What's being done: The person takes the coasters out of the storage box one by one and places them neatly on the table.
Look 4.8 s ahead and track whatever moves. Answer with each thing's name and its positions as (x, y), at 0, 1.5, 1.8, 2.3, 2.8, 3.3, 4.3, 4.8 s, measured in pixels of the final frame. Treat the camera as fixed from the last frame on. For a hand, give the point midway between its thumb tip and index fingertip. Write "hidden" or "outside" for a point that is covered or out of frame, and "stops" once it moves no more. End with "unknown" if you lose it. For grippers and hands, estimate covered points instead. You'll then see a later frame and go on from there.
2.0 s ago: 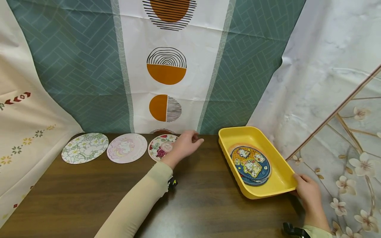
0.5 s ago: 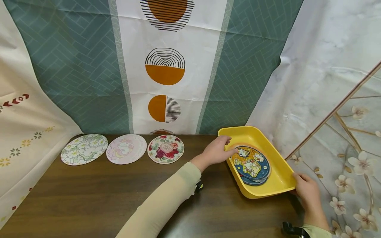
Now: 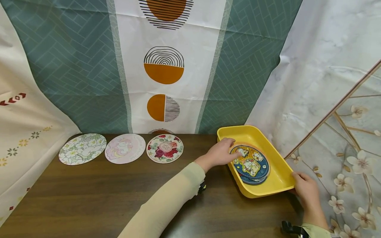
left hand: (237, 148) (239, 157) (239, 157) (239, 162) (238, 162) (237, 162) (237, 157) (237, 158)

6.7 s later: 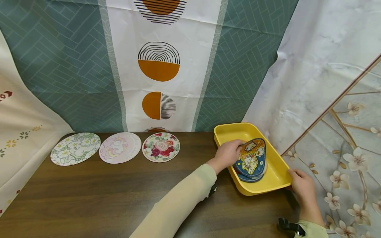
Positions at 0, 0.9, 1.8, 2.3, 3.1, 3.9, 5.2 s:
blue and orange cartoon coaster: (249, 157) (240, 151) (221, 149) (211, 152) (192, 156) (170, 157) (122, 160)
left hand: (242, 146) (226, 143) (204, 142) (194, 144) (175, 148) (152, 151) (102, 157)

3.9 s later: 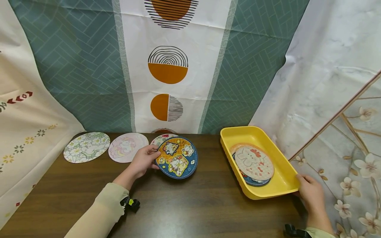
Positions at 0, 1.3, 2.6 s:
blue and orange cartoon coaster: (176, 158) (130, 159) (92, 170)
left hand: (159, 151) (112, 156) (69, 170)

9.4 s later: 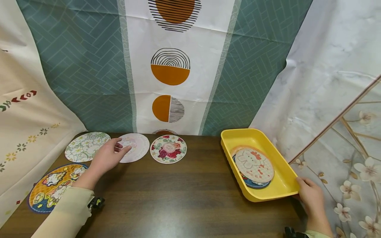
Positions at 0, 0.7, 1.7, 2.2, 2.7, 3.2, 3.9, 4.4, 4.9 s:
left hand: (124, 143) (147, 144) (175, 142) (185, 144) (200, 145) (213, 147) (229, 148) (238, 154) (242, 154)

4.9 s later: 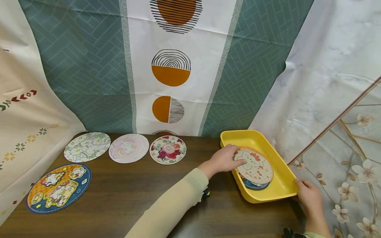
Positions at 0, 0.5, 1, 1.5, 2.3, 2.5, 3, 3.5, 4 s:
left hand: (242, 155) (244, 154) (245, 162) (244, 168) (245, 172) (245, 173) (245, 174) (243, 174) (241, 172)

